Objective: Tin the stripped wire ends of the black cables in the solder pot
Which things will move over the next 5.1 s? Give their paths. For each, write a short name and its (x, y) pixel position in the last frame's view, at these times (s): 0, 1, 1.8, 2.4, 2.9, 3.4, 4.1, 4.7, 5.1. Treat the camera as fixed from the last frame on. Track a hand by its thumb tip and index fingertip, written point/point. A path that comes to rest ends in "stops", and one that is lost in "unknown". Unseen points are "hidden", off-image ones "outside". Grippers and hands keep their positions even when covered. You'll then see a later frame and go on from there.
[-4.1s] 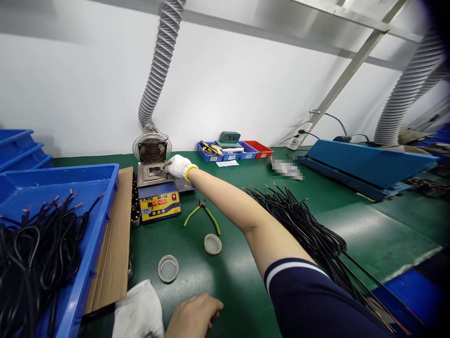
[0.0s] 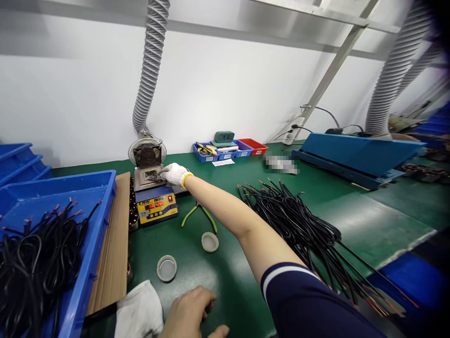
flat metal scraper: (155, 175) (180, 178) (155, 195) stops
coiled black cable: hidden hidden (279, 224) (256, 257) (237, 306) outside (258, 234) (209, 229) (199, 228)
left hand: (217, 334)/(218, 307) (217, 332)/(218, 307) (226, 326)/(223, 302) (174, 267)/(172, 251) (164, 271)/(163, 266) (156, 273)/(156, 264) (223, 334)/(221, 316) outside outside
right hand: (162, 176)/(158, 175) (186, 180)/(181, 175) (272, 223)/(273, 219) (266, 266)/(250, 249) (251, 313)/(234, 297) outside (274, 245)/(257, 228) (218, 232)/(210, 237) (207, 231)/(203, 233)

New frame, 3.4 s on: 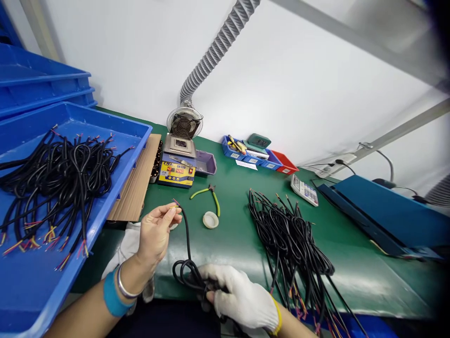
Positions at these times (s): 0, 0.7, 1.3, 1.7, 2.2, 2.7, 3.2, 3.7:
coiled black cable: (199, 280) (267, 223) (225, 201) (215, 198) (232, 149) (203, 123) (247, 121) (235, 172)
left hand: (178, 208)/(175, 205) (214, 270)/(212, 261) (217, 305)/(217, 289) (217, 307)/(216, 288) (217, 308)/(218, 287) (214, 298)/(215, 277) (202, 232)/(200, 228) (210, 237)/(209, 245)
right hand: (215, 299)/(192, 280) (281, 236)/(267, 220) (234, 205)/(223, 207) (223, 201)/(216, 203) (241, 155)/(234, 154) (210, 123)/(215, 128) (250, 126)/(243, 121) (234, 171)/(235, 168)

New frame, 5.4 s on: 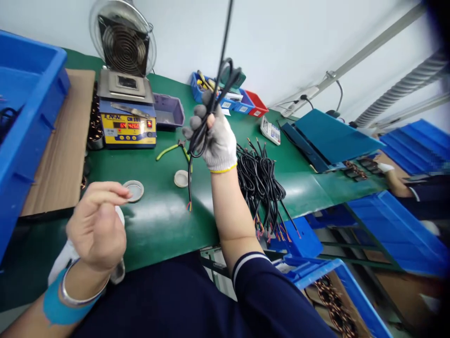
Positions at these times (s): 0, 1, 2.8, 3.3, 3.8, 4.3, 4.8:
coiled black cable: (210, 111) (179, 138) outside outside (185, 43) (172, 49) (168, 67)
right hand: (204, 116)/(199, 104) (170, 140)/(183, 129) outside outside (181, 38)/(189, 26) (169, 46)/(174, 30) (169, 63)/(168, 44)

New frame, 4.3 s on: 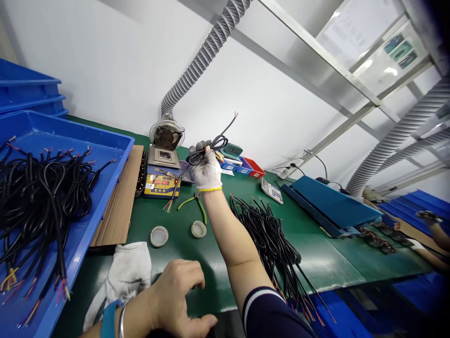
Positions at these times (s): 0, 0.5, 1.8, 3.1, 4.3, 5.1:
coiled black cable: (207, 150) (204, 157) (141, 160) (195, 178) (201, 99) (238, 123)
left hand: (207, 320)/(199, 295) (205, 319)/(199, 297) (215, 331)/(198, 295) (214, 337)/(201, 309) (212, 333)/(200, 296) (208, 286)/(203, 276)
right hand: (206, 149)/(210, 144) (204, 155)/(206, 149) (136, 159)/(140, 156) (186, 182)/(191, 177) (191, 106)/(199, 96) (234, 120)/(239, 117)

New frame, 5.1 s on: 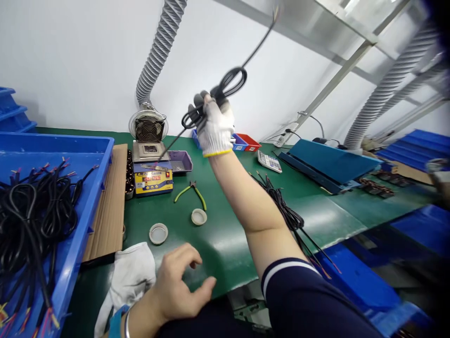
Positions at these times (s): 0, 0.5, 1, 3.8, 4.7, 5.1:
coiled black cable: (213, 99) (237, 179) (229, 188) hidden hidden hidden
coiled black cable: hidden hidden hidden hidden (263, 199) (234, 239)
left hand: (208, 278)/(201, 270) (197, 250)/(196, 244) (206, 254)/(204, 253) (219, 276)/(213, 274) (196, 253)/(183, 219) (191, 216)/(187, 209)
right hand: (207, 96)/(212, 91) (238, 177)/(240, 172) (231, 183)/(233, 180) (203, 214)/(205, 197) (266, 202)/(256, 191) (240, 242)/(223, 234)

